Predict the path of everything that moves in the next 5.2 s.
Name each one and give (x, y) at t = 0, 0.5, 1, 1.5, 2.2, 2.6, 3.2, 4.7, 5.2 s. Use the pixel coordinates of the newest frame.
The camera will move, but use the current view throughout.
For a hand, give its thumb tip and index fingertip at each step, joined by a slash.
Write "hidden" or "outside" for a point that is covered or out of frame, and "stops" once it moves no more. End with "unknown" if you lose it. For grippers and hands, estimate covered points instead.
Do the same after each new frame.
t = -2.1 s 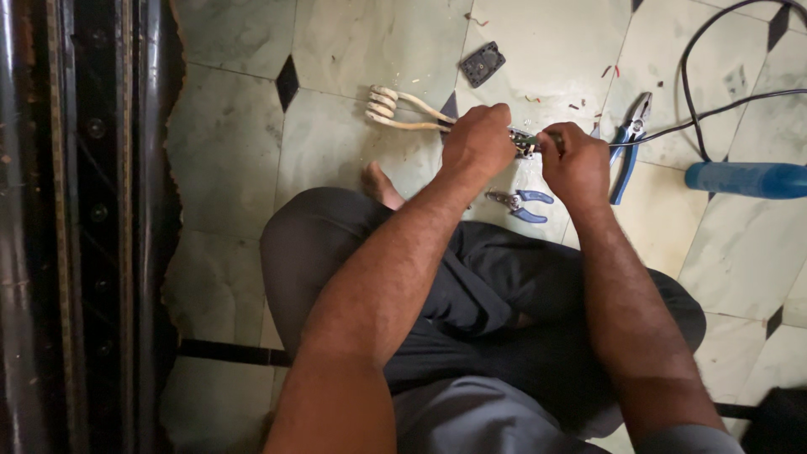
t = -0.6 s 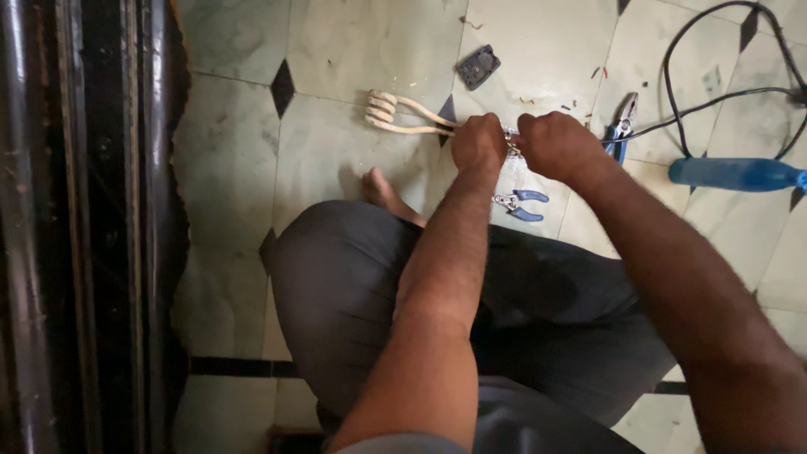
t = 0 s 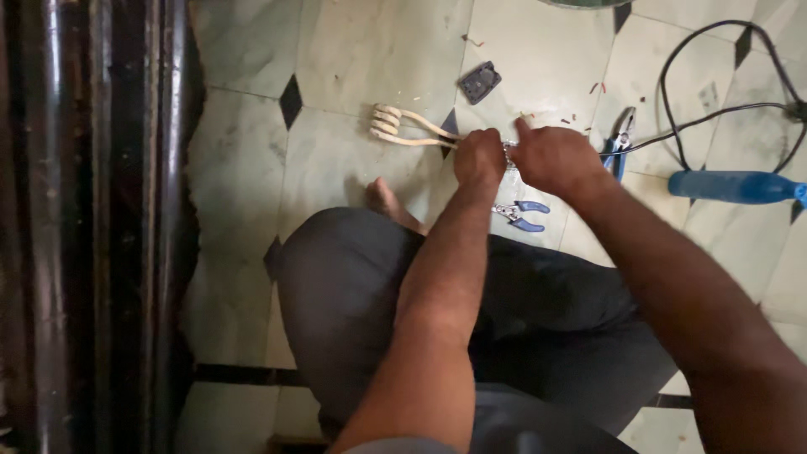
right hand: (512, 151)/(526, 138) (528, 148)/(547, 147) (527, 155)/(531, 145) (530, 153)/(539, 152) (544, 146)/(549, 145) (535, 141)/(542, 143) (537, 135)/(546, 139) (521, 148)/(525, 145) (528, 142)/(542, 138)

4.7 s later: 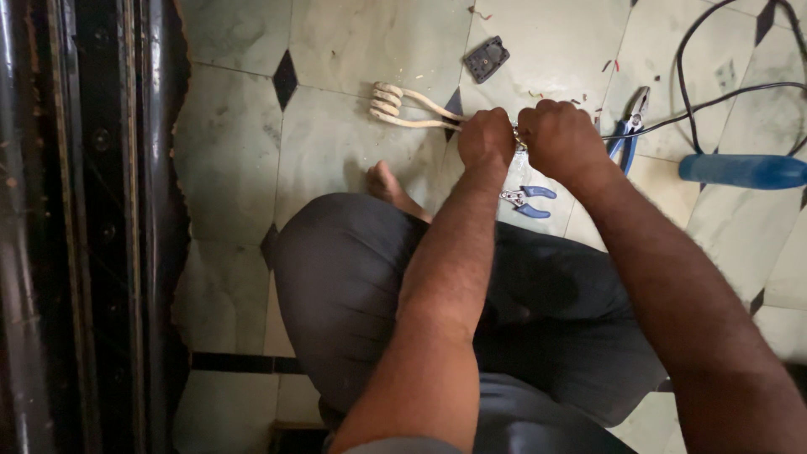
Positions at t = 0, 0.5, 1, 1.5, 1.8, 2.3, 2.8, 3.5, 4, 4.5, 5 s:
small green screwdriver: hidden (541, 123) hidden hidden hidden hidden hidden (532, 127) (532, 134) (530, 137) (528, 140)
right hand: (528, 132)/(533, 129) (536, 126)/(551, 122) (530, 130)/(546, 123) (531, 129)/(546, 129) (525, 125)/(544, 122) (528, 128)/(549, 136) (527, 130)/(539, 131) (529, 136)/(547, 124) (531, 128)/(542, 129) (534, 133)/(556, 132) (550, 111)/(558, 118)

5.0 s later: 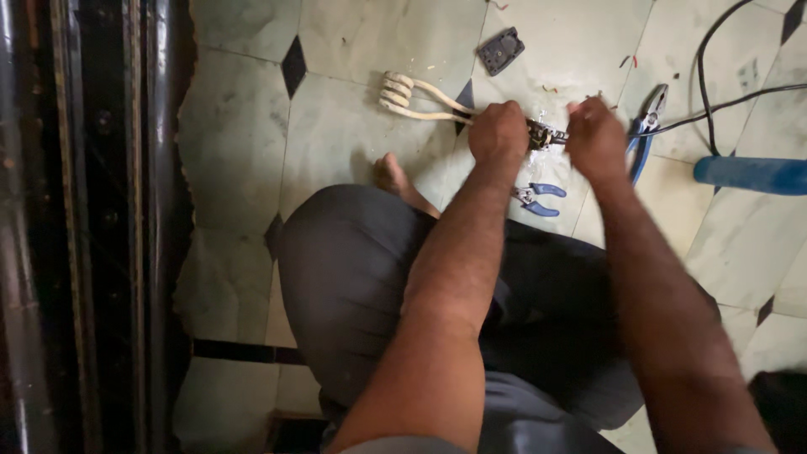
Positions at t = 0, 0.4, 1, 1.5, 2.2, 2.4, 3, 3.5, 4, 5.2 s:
small green screwdriver: (539, 137) (538, 139) (540, 138) (548, 144) (547, 161) (550, 159) (552, 160) (520, 164) (516, 157) (514, 156)
right hand: (564, 108)/(572, 117) (526, 136)/(531, 132) (524, 136)/(530, 130) (530, 147)/(532, 145) (537, 171)/(535, 170) (544, 162)/(546, 166) (533, 166)/(533, 162) (504, 163)/(503, 162) (501, 149)/(497, 151) (505, 149)/(493, 147)

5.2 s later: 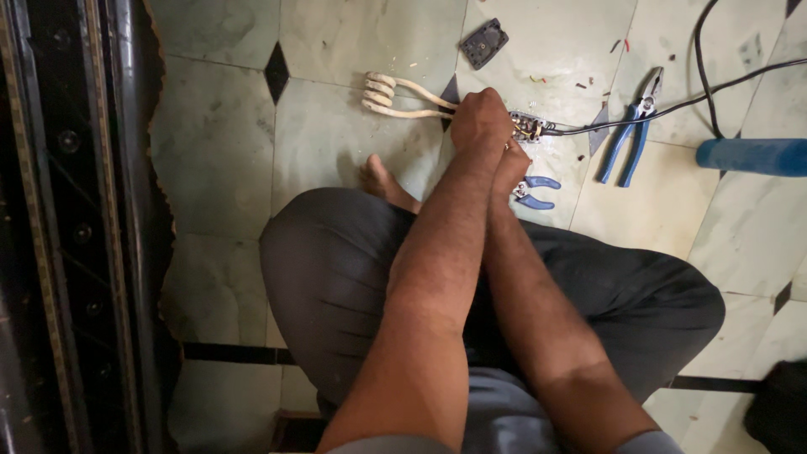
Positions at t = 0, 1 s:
small green screwdriver: (508, 144) (540, 137)
right hand: (499, 137)/(486, 136) (529, 125)/(537, 125)

